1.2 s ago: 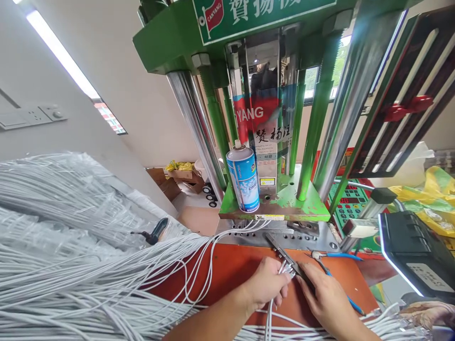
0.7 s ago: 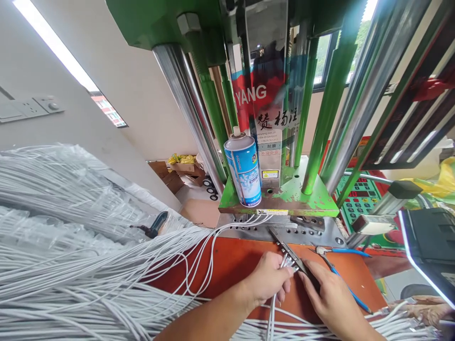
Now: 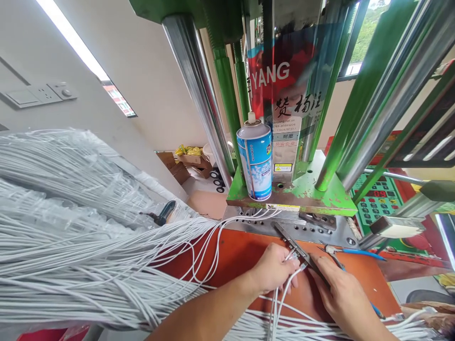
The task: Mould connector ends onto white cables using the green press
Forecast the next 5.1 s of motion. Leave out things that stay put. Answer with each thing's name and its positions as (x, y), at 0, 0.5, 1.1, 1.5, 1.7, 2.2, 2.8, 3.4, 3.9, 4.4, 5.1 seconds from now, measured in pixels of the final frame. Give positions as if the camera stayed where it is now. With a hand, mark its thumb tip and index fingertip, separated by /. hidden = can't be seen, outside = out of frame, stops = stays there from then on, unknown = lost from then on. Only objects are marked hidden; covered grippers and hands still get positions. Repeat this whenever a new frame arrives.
bunch of four white cables: (283, 284) (281, 283) (274, 289) (274, 297) (274, 290) (275, 285) (274, 286) (274, 285) (277, 295) stops
bunch of four white cables: (257, 216) (257, 216) (257, 216) (257, 216) (257, 216) (257, 216) (257, 216) (257, 216) (257, 216) (272, 210) (329, 340)
left hand: (305, 258)/(297, 273) (297, 248)/(295, 261) (298, 260)/(295, 272) (298, 261)/(295, 272) (292, 253)/(288, 267) (282, 243)/(284, 254) (277, 239)/(274, 252) (276, 246)/(276, 256) (273, 226)/(270, 224) (271, 219)/(270, 212) (308, 279)/(308, 301)
right hand: (313, 272)/(306, 263) (315, 267)/(310, 257) (309, 272)/(304, 267) (308, 275)/(302, 269) (307, 269)/(302, 261) (309, 268)/(302, 260) (311, 268)/(306, 261) (311, 271)/(304, 261) (306, 233)/(303, 216) (287, 183)/(288, 177) (322, 234)/(321, 235)

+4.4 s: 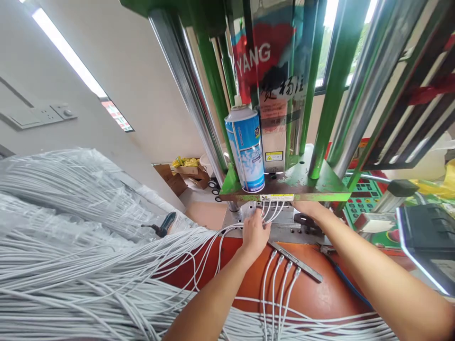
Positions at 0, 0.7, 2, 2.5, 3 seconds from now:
metal connector holder bar: (295, 261) (295, 261) (295, 261) (291, 243) (280, 253)
bunch of four white cables: (277, 289) (277, 289) (278, 286) (282, 276) (276, 283)
bunch of four white cables: (267, 214) (304, 299) hidden hidden hidden
left hand: (268, 224)/(267, 217) (301, 274)/(303, 296) (299, 331)/(296, 286) (309, 314)/(293, 300) (290, 275)/(292, 282)
right hand: (280, 189)/(281, 183) (314, 234)/(314, 236) unknown

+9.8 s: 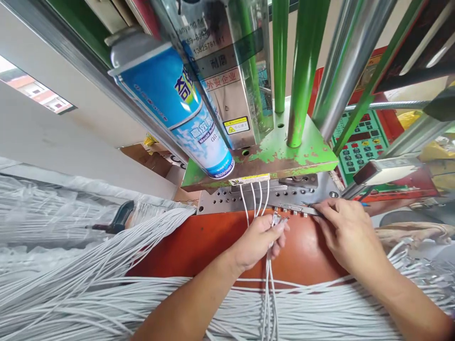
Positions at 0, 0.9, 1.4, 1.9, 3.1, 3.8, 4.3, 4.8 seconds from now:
metal connector holder bar: (299, 209) (292, 223) (293, 222) (291, 219) (290, 233) (288, 223) (290, 226) (290, 226)
bunch of four white cables: (271, 248) (271, 255) (273, 253) (269, 256) (267, 262) (265, 257) (265, 257) (270, 257)
left hand: (291, 225)/(288, 231) (290, 235)/(284, 251) (284, 230)/(281, 244) (273, 215)/(271, 228) (273, 214)/(273, 228) (265, 217)/(262, 229) (264, 215)/(262, 228) (266, 227)/(268, 234)
right hand: (317, 216)/(314, 209) (298, 235)/(303, 240) (302, 236)/(299, 230) (303, 234)/(298, 223) (295, 248)/(292, 237) (301, 241)/(297, 233) (301, 243)/(296, 235) (299, 242)/(293, 236)

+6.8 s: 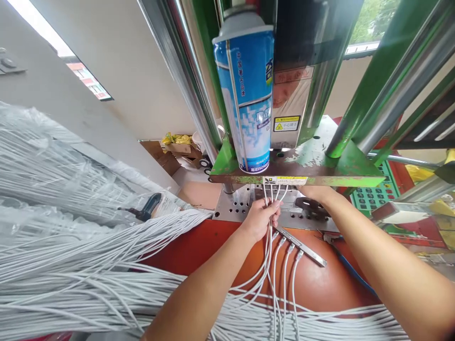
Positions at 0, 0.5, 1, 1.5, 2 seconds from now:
metal connector holder bar: hidden hidden hidden (314, 207) (317, 226)
bunch of four white cables: (270, 213) (274, 217) (275, 213) (310, 275) outside
left hand: (284, 202)/(282, 205) (284, 195)/(282, 196) (284, 188)/(285, 195) (312, 256)/(311, 254) (325, 332)/(318, 324)

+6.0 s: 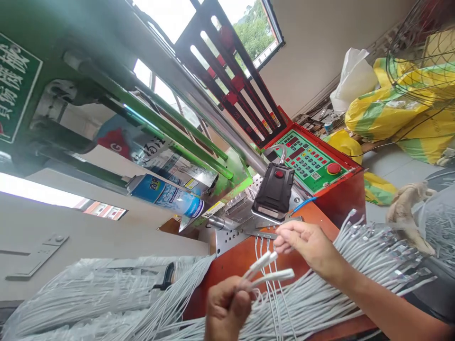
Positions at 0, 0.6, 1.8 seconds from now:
bunch of four white cables: (266, 258) (265, 263) (258, 245)
left hand: (236, 279)/(243, 288) (290, 290)/(275, 263) (240, 218)/(236, 206)
right hand: (281, 231)/(277, 236) (283, 236)/(281, 240) (240, 210)/(234, 207)

